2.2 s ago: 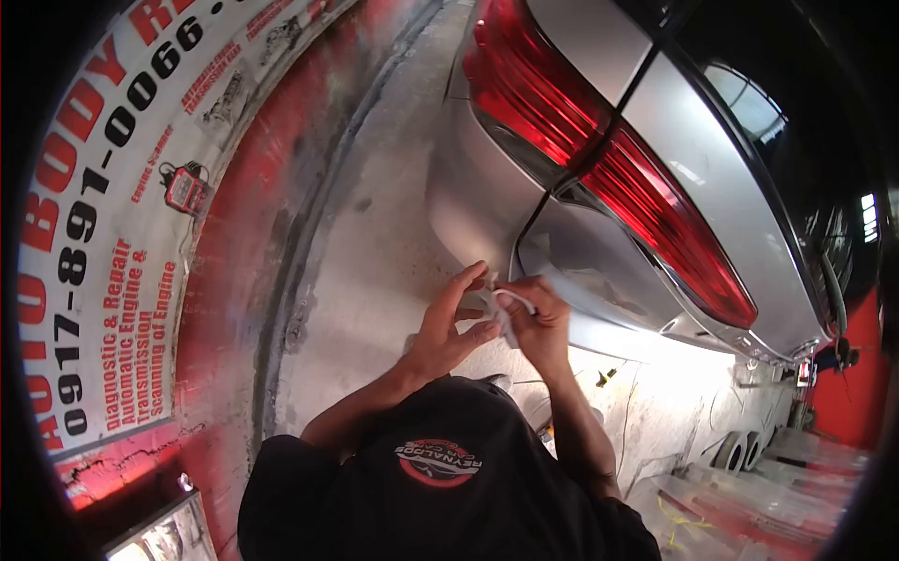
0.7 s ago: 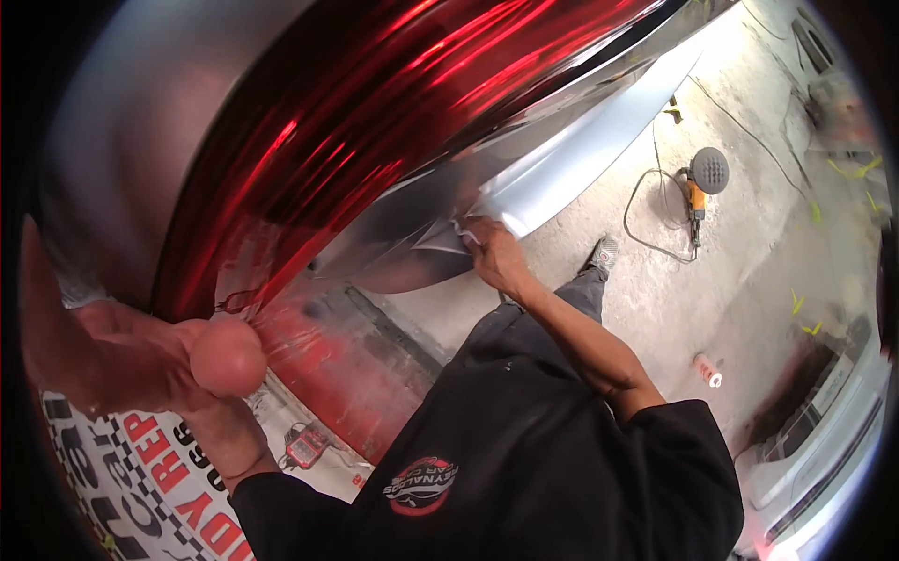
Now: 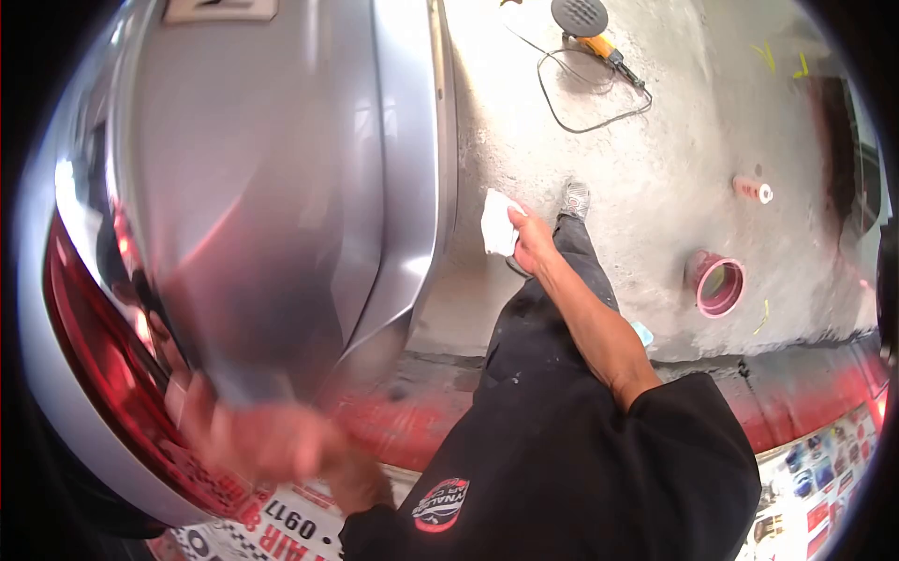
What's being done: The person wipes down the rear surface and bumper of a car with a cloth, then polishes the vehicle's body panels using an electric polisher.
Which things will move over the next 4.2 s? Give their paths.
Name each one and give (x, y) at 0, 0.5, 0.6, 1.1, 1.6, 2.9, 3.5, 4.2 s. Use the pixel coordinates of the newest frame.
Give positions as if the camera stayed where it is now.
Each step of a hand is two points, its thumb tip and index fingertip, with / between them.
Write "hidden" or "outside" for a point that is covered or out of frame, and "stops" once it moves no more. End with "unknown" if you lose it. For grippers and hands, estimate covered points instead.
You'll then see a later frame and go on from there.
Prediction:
white cloth: (499, 223) (451, 237) (454, 220) (455, 187) (464, 177) (454, 115) (460, 123) outside
left hand: (303, 466)/(202, 391) (460, 34)/(437, 16) (455, 42)/(436, 23) (450, 43)/(433, 25) (450, 42)/(433, 24) (441, 40)/(428, 26) (439, 40)/(426, 26) (434, 43)/(423, 29)
right hand: (507, 207)/(502, 194) (446, 254)/(451, 227) (447, 241)/(453, 212) (448, 210)/(455, 181) (457, 186)/(464, 169) (450, 131)/(452, 109) (454, 131)/(460, 118) outside

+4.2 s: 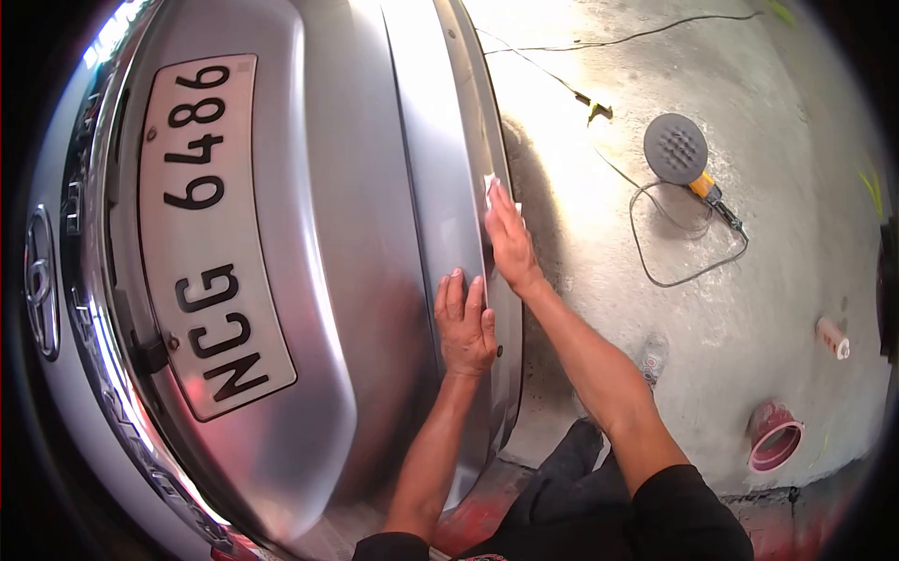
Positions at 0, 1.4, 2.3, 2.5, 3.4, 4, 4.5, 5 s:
white cloth: (496, 196) (442, 80) (437, 84) (434, 85) (439, 95) (498, 225) (524, 305) (523, 255)
right hand: (492, 214)/(493, 185) (449, 99)/(422, 89) (454, 93)/(431, 86) (458, 100)/(440, 92) (438, 121)/(415, 108) (489, 258)/(500, 222) (509, 339)/(522, 312) (520, 269)/(523, 244)

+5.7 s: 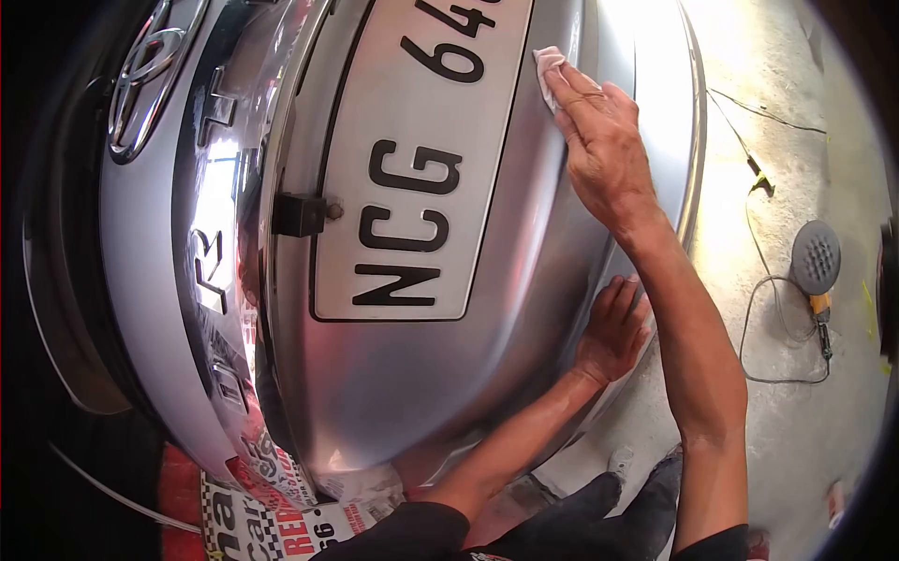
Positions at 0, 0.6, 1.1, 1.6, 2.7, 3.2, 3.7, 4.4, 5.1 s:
white cloth: (552, 76) (432, 2) hidden hidden (387, 340) (377, 241) (349, 347) (215, 87) (232, 101)
right hand: (570, 120)/(552, 78) (386, 74)/(355, 43) outside outside (359, 382)/(340, 345) (326, 324)/(325, 271) (355, 432)/(297, 398) (275, 140)/(205, 122) (272, 129)/(216, 125)

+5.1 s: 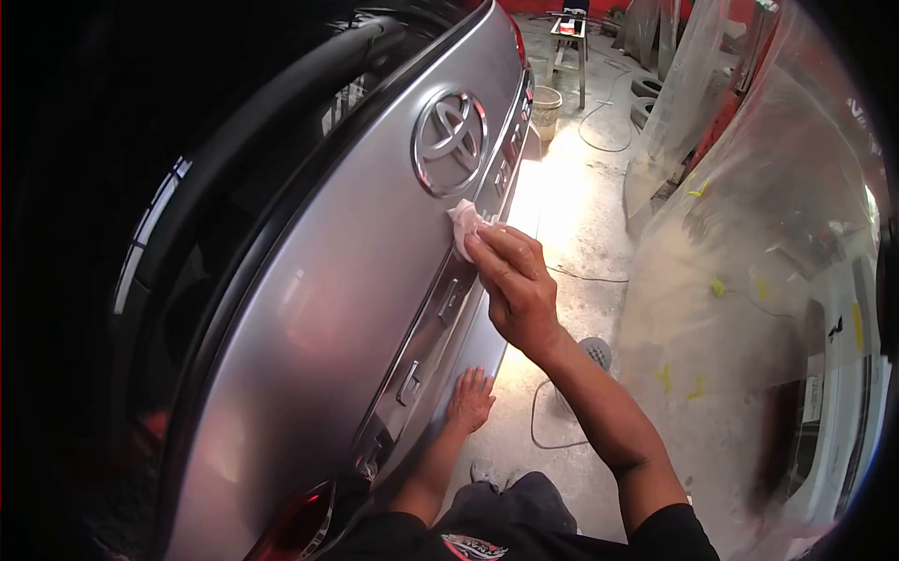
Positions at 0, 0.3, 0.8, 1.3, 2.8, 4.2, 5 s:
white cloth: (469, 227) (517, 125) (530, 72) (424, 52) (212, 532) outside outside
left hand: (494, 398)/(490, 377) (503, 401)/(496, 383) (526, 404)/(520, 395) (522, 399)/(518, 393) (444, 556)/(444, 553) outside outside
right hand: (484, 263)/(471, 238) (527, 151)/(520, 129) (539, 92)/(531, 74) (447, 92)/(408, 65) outside/(176, 560) outside outside

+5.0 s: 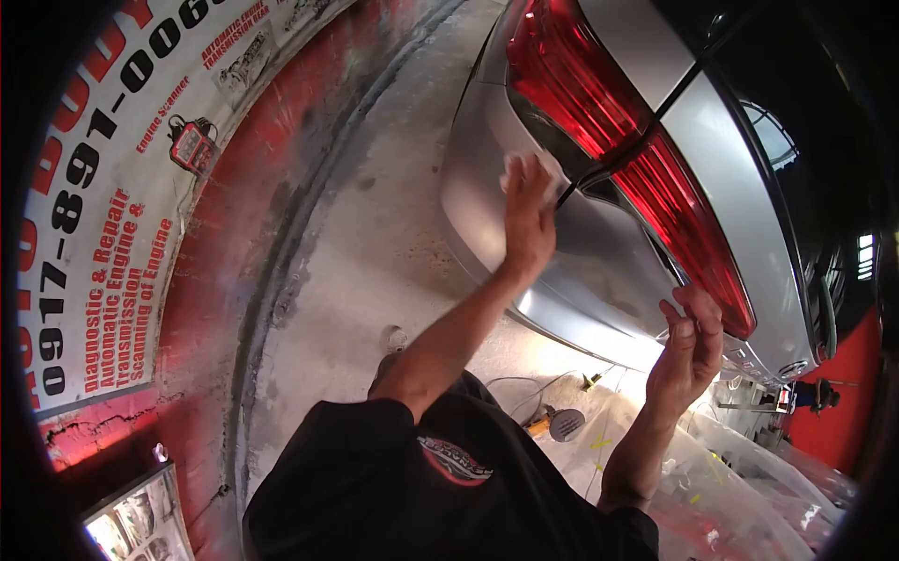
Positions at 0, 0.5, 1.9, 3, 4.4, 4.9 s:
white cloth: (537, 174) (497, 114) outside (681, 38) (495, 20) (385, 158)
left hand: (550, 198)/(546, 167) (510, 145)/(502, 117) (562, 16)/outside (662, 53)/(693, 43) (491, 5)/(505, 3) (371, 137)/(387, 135)
right hand: (686, 322)/(692, 293) (705, 367)/(705, 347) (695, 197)/(704, 188) (698, 286)/(710, 272) (637, 325)/(652, 309) (465, 273)/(471, 259)

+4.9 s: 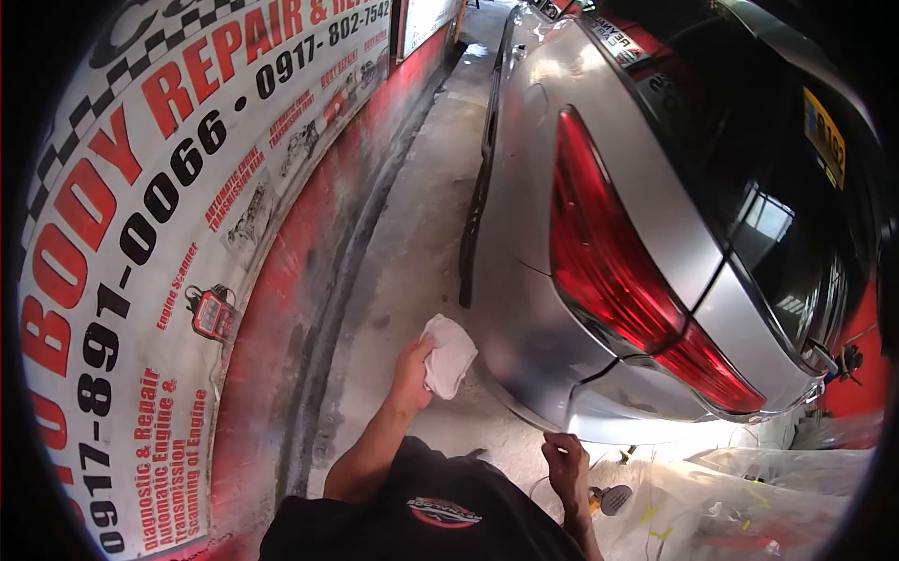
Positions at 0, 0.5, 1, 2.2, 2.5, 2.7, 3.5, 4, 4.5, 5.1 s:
white cloth: (448, 355) (455, 298) (498, 368) (604, 445) (641, 442) (592, 442) (616, 440) (597, 441) (680, 444) hidden
left hand: (431, 337)/(442, 330) (443, 284)/(450, 278) (502, 351)/(507, 347) (595, 449)/(611, 446) (630, 446)/(648, 443) (584, 445)/(600, 446) (610, 446)/(615, 445) (590, 448)/(593, 445) (673, 457)/(672, 454) (610, 480)/(605, 475)
right hand: (546, 446)/(548, 435) (515, 433)/(519, 422) (521, 481)/(522, 475) (562, 560)/(557, 557) (561, 547)/(556, 543) (565, 532)/(561, 527) outside/(544, 560) outside outside outside

